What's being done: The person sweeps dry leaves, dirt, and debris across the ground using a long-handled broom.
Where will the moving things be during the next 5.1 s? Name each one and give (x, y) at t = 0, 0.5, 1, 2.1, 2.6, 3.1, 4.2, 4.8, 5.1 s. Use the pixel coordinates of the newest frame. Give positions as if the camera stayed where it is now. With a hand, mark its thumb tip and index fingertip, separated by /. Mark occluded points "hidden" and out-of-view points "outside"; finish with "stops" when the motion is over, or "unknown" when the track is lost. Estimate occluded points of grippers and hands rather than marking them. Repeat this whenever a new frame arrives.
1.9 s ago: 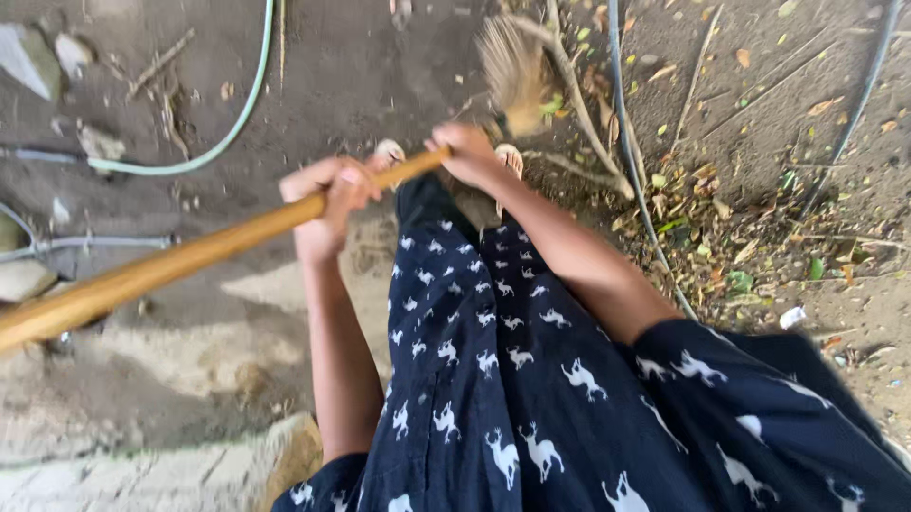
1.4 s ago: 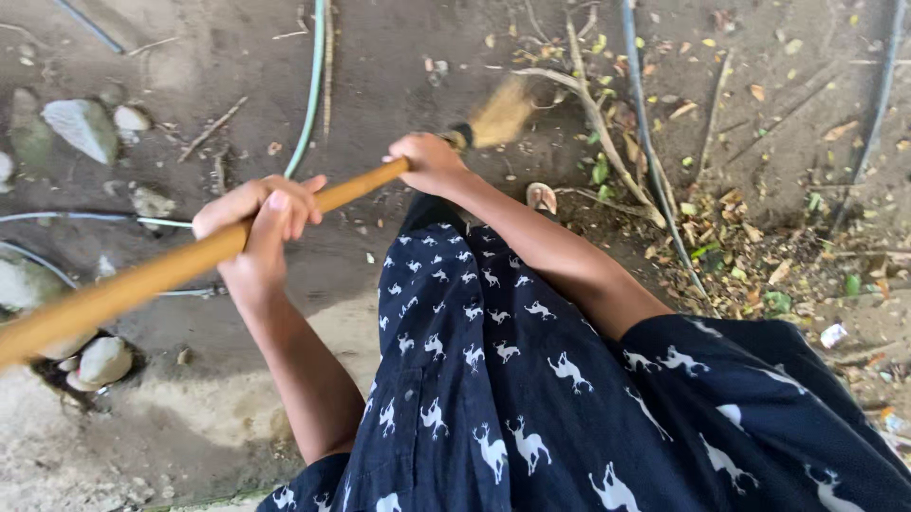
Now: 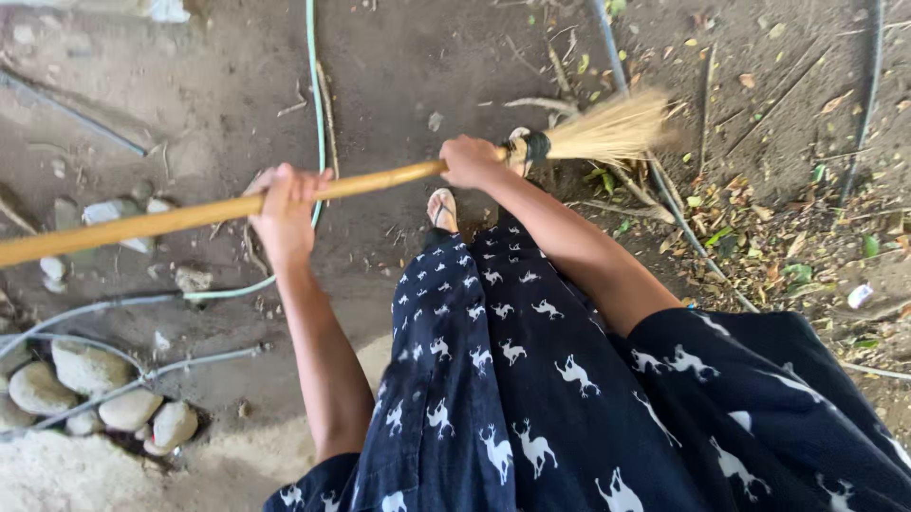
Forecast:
long-handled straw broom: (373, 182) (475, 103) (488, 21) (487, 33) (546, 98) (543, 135) (456, 257) (506, 282) (506, 304)
left hand: (288, 169)/(297, 195) (470, 71)/(474, 95) outside outside (593, 69)/(567, 92) (554, 90)/(541, 115) (467, 303)/(459, 314) (498, 288)/(496, 297) (530, 369)/(519, 372)
right hand: (444, 174)/(445, 167) (496, 102)/(507, 105) (523, 66)/(521, 57) (530, 89)/(533, 88) (542, 109)/(542, 105) (568, 163)/(565, 155) (465, 214)/(471, 216) (544, 286)/(544, 282) (507, 257)/(504, 253)

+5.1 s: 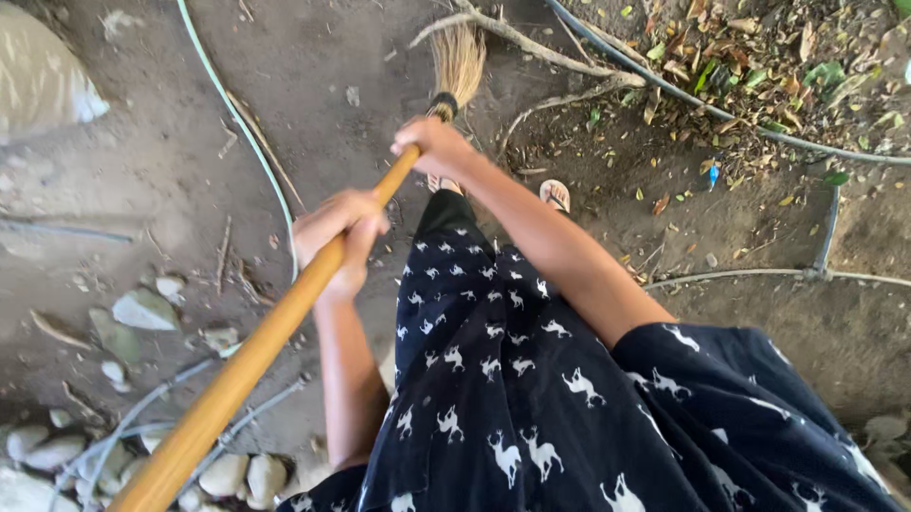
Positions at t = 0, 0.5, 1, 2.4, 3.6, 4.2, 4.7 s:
long-handled straw broom: (389, 185) (486, 238) (574, 246) (582, 387) (724, 353) (750, 342) (741, 386)
left hand: (364, 211)/(367, 225) (458, 265)/(466, 281) (563, 251)/(571, 261) (632, 469)/(629, 467) (723, 387)/(722, 397) (780, 392)/(779, 399) (810, 462)/(809, 466)
right hand: (411, 154)/(406, 151) (518, 207)/(511, 202) (624, 226)/(621, 222) (560, 329)/(556, 328) (743, 316)/(736, 306) (744, 299)/(739, 295) (705, 329)/(706, 323)

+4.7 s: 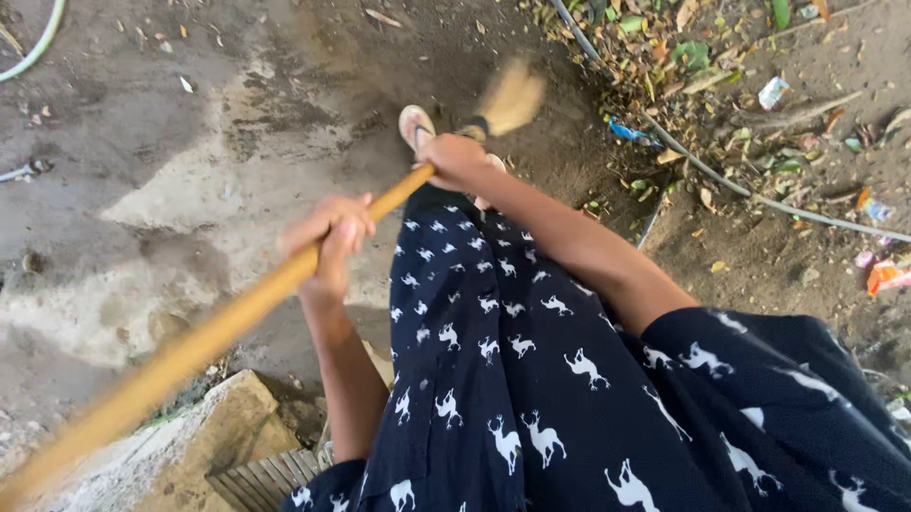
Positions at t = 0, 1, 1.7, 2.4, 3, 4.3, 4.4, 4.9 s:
long-handled straw broom: (393, 196) (297, 34) (362, 0) (458, 3) outside outside outside outside
left hand: (348, 217)/(356, 234) outside/(223, 13) outside outside outside outside outside outside
right hand: (425, 174)/(431, 171) (360, 50)/(361, 44) (395, 18)/(395, 19) (481, 28)/(483, 19) outside outside outside outside

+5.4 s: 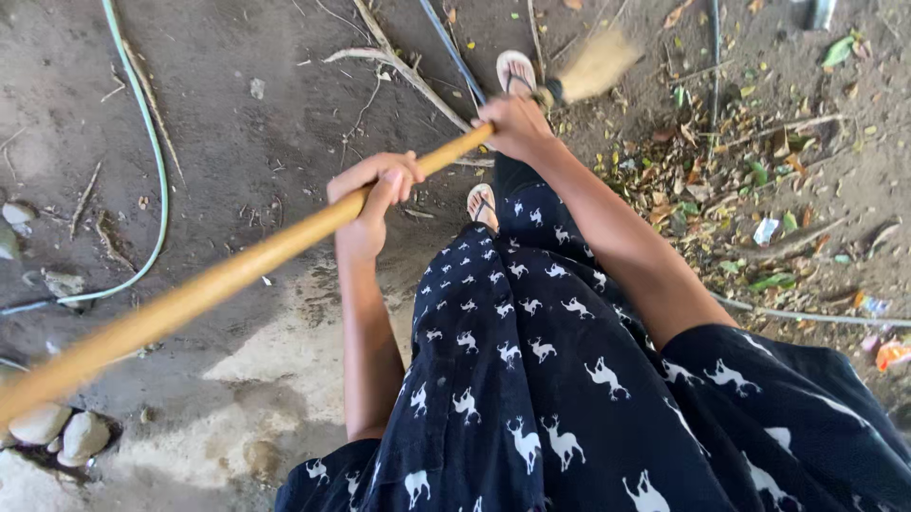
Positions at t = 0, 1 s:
long-handled straw broom: (438, 158) outside
left hand: (394, 174)/(407, 183) outside
right hand: (476, 129)/(489, 133) outside

